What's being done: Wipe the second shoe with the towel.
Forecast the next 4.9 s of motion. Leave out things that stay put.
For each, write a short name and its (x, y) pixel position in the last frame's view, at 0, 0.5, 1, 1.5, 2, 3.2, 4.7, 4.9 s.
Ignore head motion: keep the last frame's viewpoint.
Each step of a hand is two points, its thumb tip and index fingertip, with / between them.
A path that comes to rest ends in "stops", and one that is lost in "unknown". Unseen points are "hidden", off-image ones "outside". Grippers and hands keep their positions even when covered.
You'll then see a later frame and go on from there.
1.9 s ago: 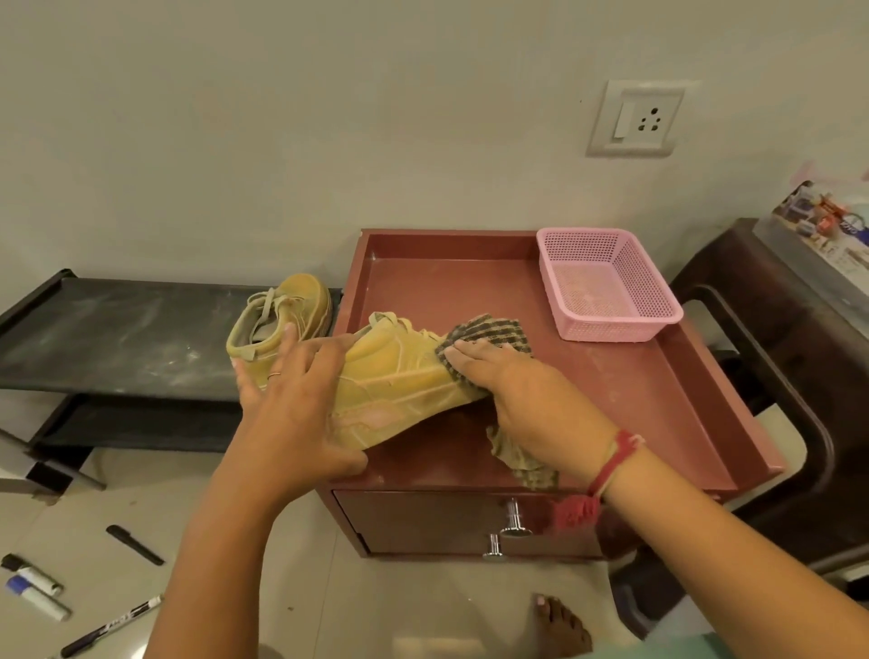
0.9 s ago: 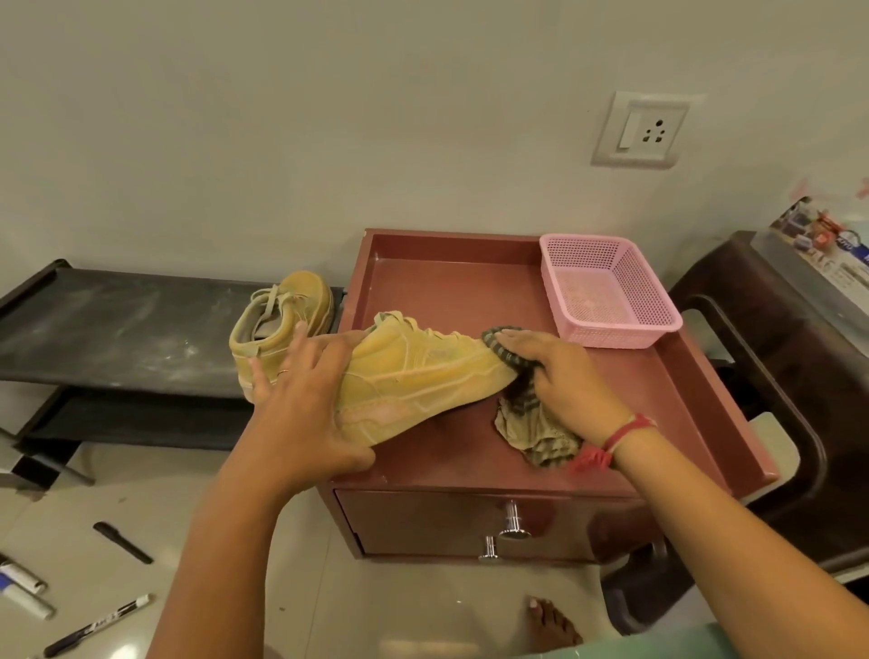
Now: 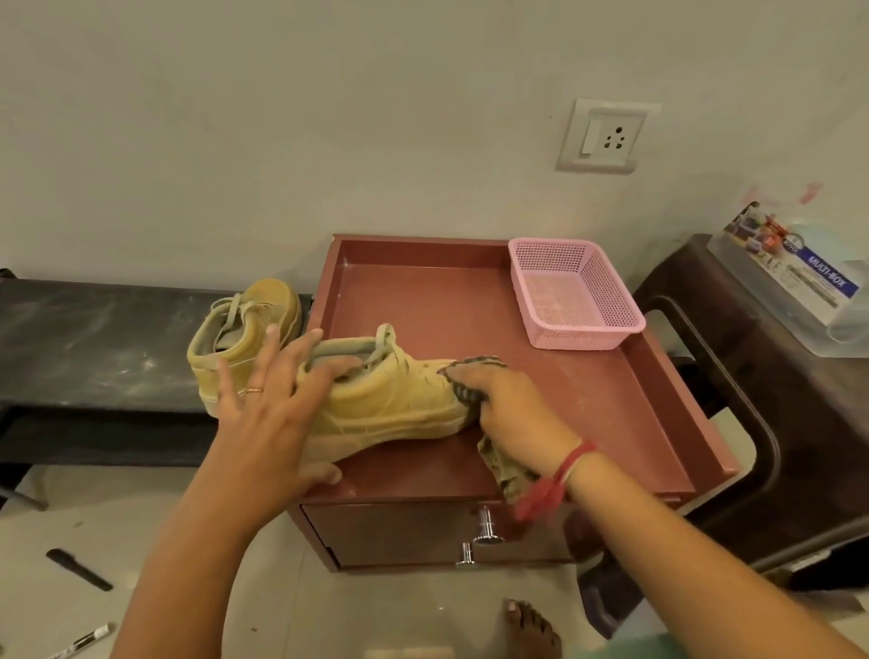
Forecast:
checkered towel: (486, 414) (477, 395) (479, 377) (471, 372) (462, 362) (457, 377) (513, 342) (450, 373)
left hand: (338, 487)/(359, 370) (344, 466)/(352, 427) (322, 450)/(317, 429) (327, 439)/(313, 427) (333, 444)/(323, 425) (339, 438)/(330, 417) (365, 417)/(343, 361) (330, 363)/(239, 333)
right hand: (488, 400)/(445, 364) (480, 394)/(435, 366) (473, 401)/(425, 363) (478, 381)/(440, 353) (472, 366)/(438, 345) (486, 385)/(444, 340) (539, 342)/(516, 294) (469, 378)/(440, 333)

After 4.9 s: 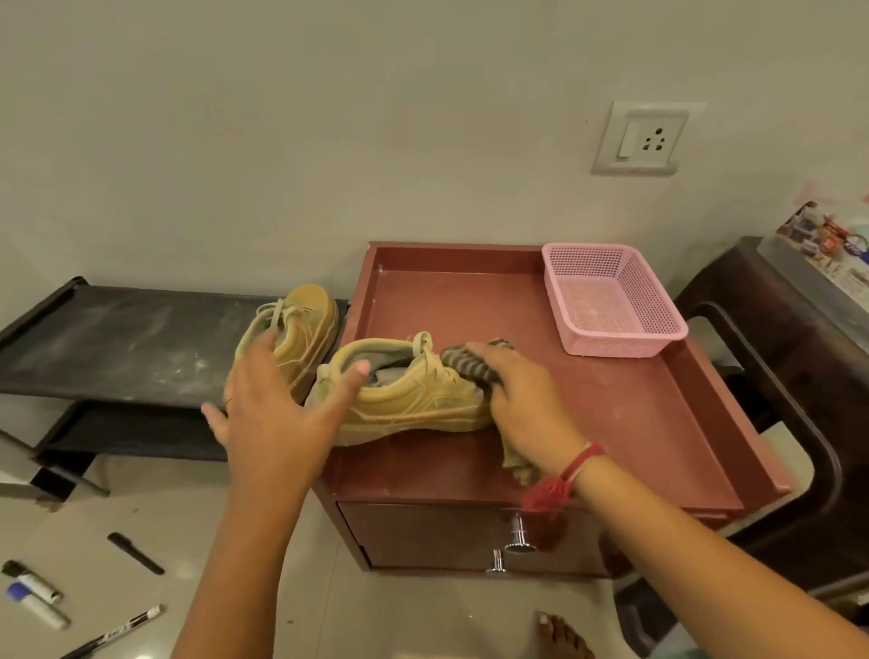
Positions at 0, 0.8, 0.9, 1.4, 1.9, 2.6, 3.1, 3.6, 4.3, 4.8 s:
yellow sneaker: (405, 393) (404, 360) (418, 356) (442, 349) (434, 357) (418, 371) (419, 376) (425, 378) (421, 386) (421, 387)
checkered towel: (483, 378) (518, 390) (546, 358) (510, 382) (495, 358) (477, 355) (460, 364) (475, 356) (463, 362) (456, 364)
left hand: (368, 365)/(284, 335) (395, 380)/(329, 330) (423, 384)/(344, 305) (480, 394)/(392, 286) (472, 408)/(388, 306) (440, 410)/(367, 315) (426, 410)/(372, 353) (441, 419)/(375, 358) (425, 428)/(368, 374) (423, 429)/(365, 375)
right hand: (502, 383)/(473, 338) (526, 357)/(501, 315) (563, 324)/(542, 278) (528, 358)/(476, 303) (511, 383)/(456, 328) (488, 397)/(433, 348) (470, 410)/(411, 365) (480, 403)/(426, 352) (480, 407)/(422, 355) (477, 411)/(411, 362)

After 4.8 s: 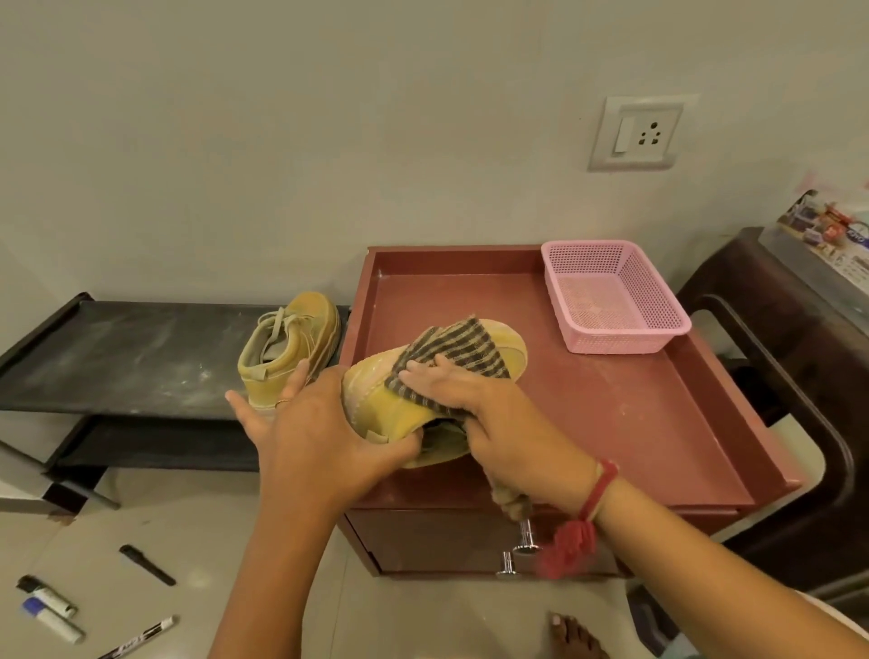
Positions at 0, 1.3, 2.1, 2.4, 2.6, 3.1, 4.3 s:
yellow sneaker: (421, 391) (400, 399) (402, 395) (400, 394) (403, 395) (407, 400) (417, 399)
checkered towel: (456, 367) (477, 390) (461, 420) (458, 416) (476, 426) (478, 388) (515, 392)
left hand: (424, 434)/(365, 381) (401, 414)/(338, 367) (396, 408)/(335, 367) (397, 409)/(336, 366) (402, 415)/(334, 365) (425, 425)/(349, 371) (420, 435)/(347, 369)
right hand: (479, 414)/(410, 367) (502, 401)/(449, 346) (472, 444)/(413, 399) (472, 435)/(416, 394) (497, 405)/(448, 363) (480, 377)/(438, 345) (529, 368)/(491, 331)

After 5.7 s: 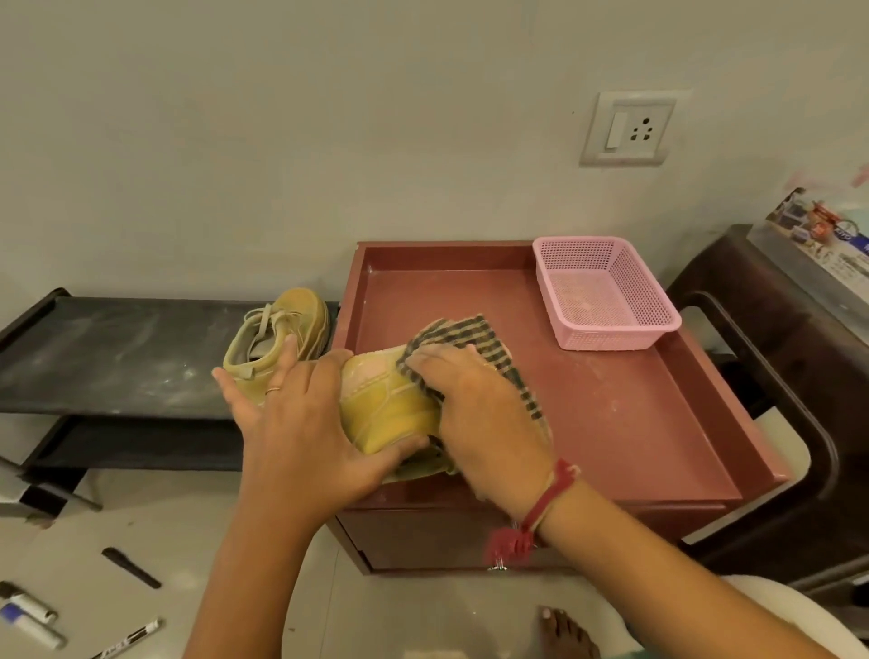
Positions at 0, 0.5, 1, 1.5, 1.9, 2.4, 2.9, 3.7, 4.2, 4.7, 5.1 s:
yellow sneaker: (401, 405) (404, 407) (398, 396) (399, 391) (401, 388) (399, 384) (401, 385) (396, 384) (408, 387) (475, 376) (476, 366)
checkered towel: (468, 360) (445, 358) (491, 372) (509, 372) (500, 399) (523, 382) (505, 397) (514, 382) (537, 368) (512, 306) (541, 364)
left hand: (430, 435)/(355, 372) (423, 440)/(347, 379) (406, 429)/(326, 360) (393, 419)/(327, 361) (391, 408)/(324, 358) (383, 402)/(321, 356) (381, 412)/(321, 351) (376, 409)/(326, 346) (400, 437)/(324, 358) (536, 407)/(441, 254) (555, 414)/(375, 233)
right hand: (445, 390)/(404, 365) (440, 400)/(401, 369) (489, 388)/(451, 339) (505, 379)/(474, 326) (520, 376)/(490, 329) (517, 392)/(490, 336) (524, 385)/(502, 332) (522, 401)/(471, 357) (554, 323)/(539, 279) (510, 368)/(458, 307) (552, 346)/(489, 289)

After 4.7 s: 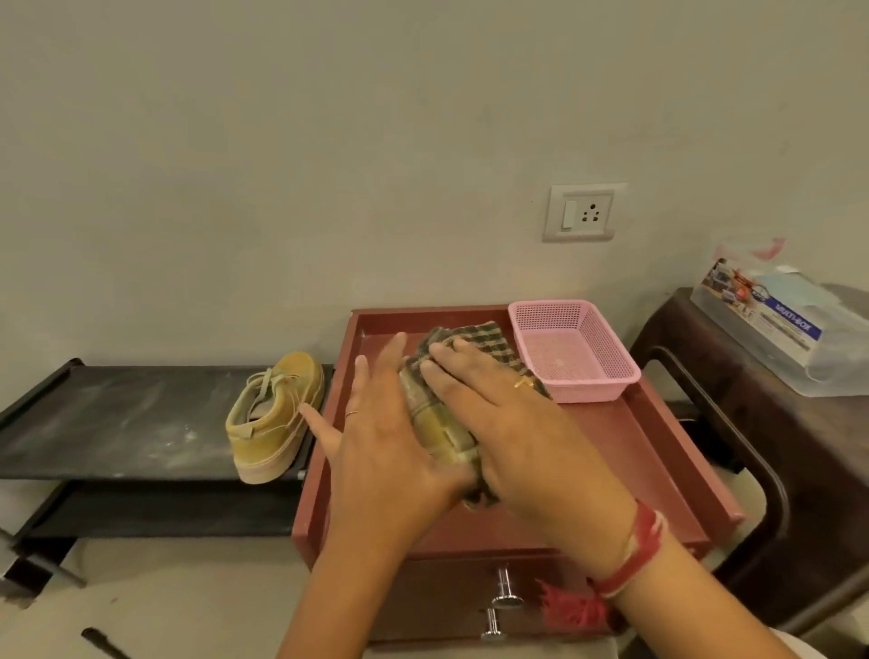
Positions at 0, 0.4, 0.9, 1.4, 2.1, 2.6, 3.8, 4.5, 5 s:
yellow sneaker: (441, 425) (438, 416) (422, 419) (410, 439) (406, 446) (405, 459) (407, 454) (401, 447) (398, 450)
checkered towel: (468, 367) (497, 414) (466, 393) (437, 389) (430, 409) (455, 408) (480, 426) stops
left hand: (493, 450)/(412, 327) (503, 454)/(359, 313) (482, 461)/(364, 336) (460, 472)/(362, 360) (420, 489)/(361, 413) (419, 508)/(360, 420) (402, 513)/(356, 426) (388, 508)/(343, 421) (376, 507)/(337, 421)
right hand: (467, 417)/(426, 368) (505, 398)/(453, 353) (478, 408)/(426, 359) (456, 431)/(403, 387) (439, 436)/(394, 390) (445, 416)/(416, 390) (487, 426)/(452, 379) (487, 419)/(453, 375) (490, 415)/(462, 373)

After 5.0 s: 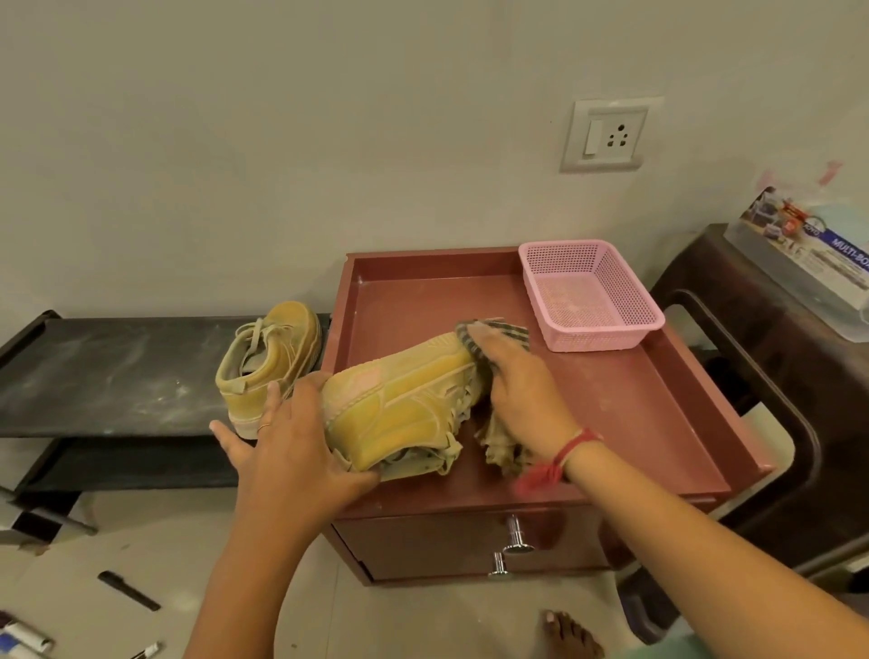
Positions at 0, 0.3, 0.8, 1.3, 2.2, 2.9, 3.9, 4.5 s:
yellow sneaker: (406, 405) (406, 403) (403, 401) (399, 402) (405, 386) (407, 388) (401, 386) (408, 371)
checkered towel: (496, 378) (493, 380) (501, 404) (504, 404) (402, 347) (513, 362) (537, 386) (499, 409)
left hand: (384, 464)/(337, 374) (383, 468)/(336, 380) (376, 467)/(332, 377) (398, 462)/(339, 357) (408, 394)/(257, 254) (406, 431)/(271, 283) (383, 428)/(335, 340) (387, 399)/(378, 292)
right hand: (504, 365)/(474, 320) (502, 364)/(477, 317) (509, 371)/(485, 331) (507, 367)/(487, 326) (354, 388)/(327, 333) (500, 295)/(477, 282) (548, 331)/(543, 340) (445, 370)/(443, 328)

